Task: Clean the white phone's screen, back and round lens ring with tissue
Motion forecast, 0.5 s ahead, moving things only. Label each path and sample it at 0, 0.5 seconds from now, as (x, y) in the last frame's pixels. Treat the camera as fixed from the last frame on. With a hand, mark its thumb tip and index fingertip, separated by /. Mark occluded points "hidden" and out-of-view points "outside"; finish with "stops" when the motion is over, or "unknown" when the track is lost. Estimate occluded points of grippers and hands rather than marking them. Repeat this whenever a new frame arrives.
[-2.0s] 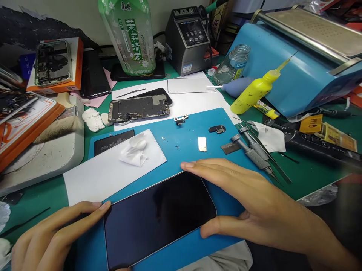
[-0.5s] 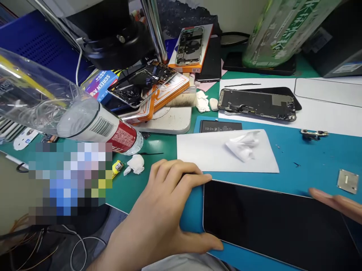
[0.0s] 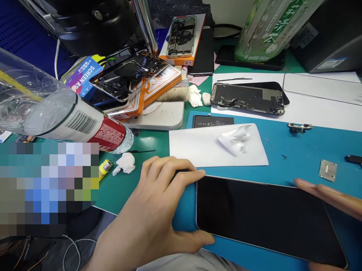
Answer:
left hand: (206, 225)/(202, 175) (199, 215)/(202, 177)

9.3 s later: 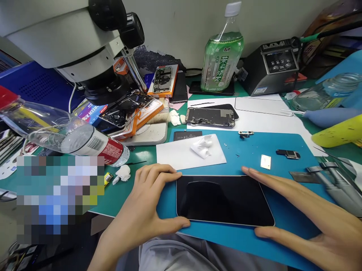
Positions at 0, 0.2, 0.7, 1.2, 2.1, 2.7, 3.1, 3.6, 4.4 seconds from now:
left hand: (182, 210)/(180, 176) (184, 211)/(180, 176) (185, 214)/(180, 177) (186, 215)/(180, 176) (186, 215)/(184, 183) (184, 215)/(187, 194) (185, 215)/(186, 188) (185, 216)/(186, 190) (186, 217)/(191, 181)

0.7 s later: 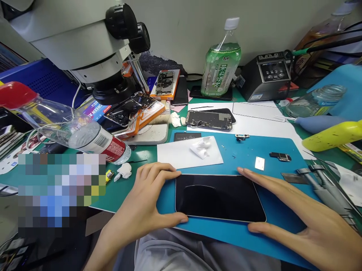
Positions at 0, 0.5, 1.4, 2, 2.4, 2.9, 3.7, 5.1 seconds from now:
left hand: (183, 211)/(179, 175) (184, 211)/(179, 175) (184, 211)/(183, 180) (183, 211)/(186, 191) (183, 211)/(185, 185) (183, 212)/(185, 188) (184, 213)/(190, 179) (185, 213)/(184, 169)
right hand: (247, 212)/(244, 168) (250, 214)/(246, 169) (247, 214)/(244, 169) (247, 213)/(244, 169) (249, 214)/(245, 169) (248, 214)/(244, 167) (249, 219)/(246, 168) (227, 210)/(218, 178)

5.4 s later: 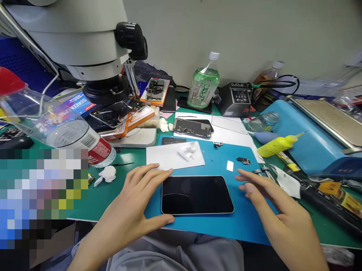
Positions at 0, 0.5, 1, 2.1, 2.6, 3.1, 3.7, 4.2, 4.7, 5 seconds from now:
white phone with black screen: (196, 195) (197, 199) (196, 200) stops
left hand: (169, 210)/(171, 173) (168, 211)/(174, 185) (166, 214)/(173, 195) (166, 215)/(180, 199) (165, 214)/(180, 200) (160, 214)/(177, 200) (161, 214)/(179, 199) (167, 211)/(181, 200) (162, 207)/(180, 199) (164, 207)/(181, 198)
right hand: (246, 184)/(238, 172) (233, 183)/(229, 181) (231, 183)/(228, 183) (227, 178)/(226, 185) (235, 172)/(227, 185) (234, 172)/(226, 184) (234, 173)/(226, 184) (239, 213)/(228, 186) (229, 208)/(216, 183) (236, 201)/(224, 177)

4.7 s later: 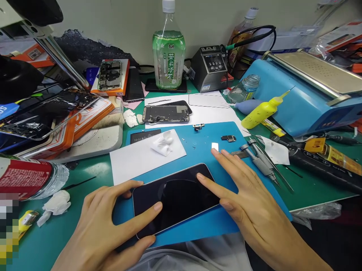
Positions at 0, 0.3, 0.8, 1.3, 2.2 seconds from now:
right hand: (217, 199)/(199, 174) (224, 189)/(207, 164) (210, 189)/(192, 167) (212, 198)/(194, 172) unknown

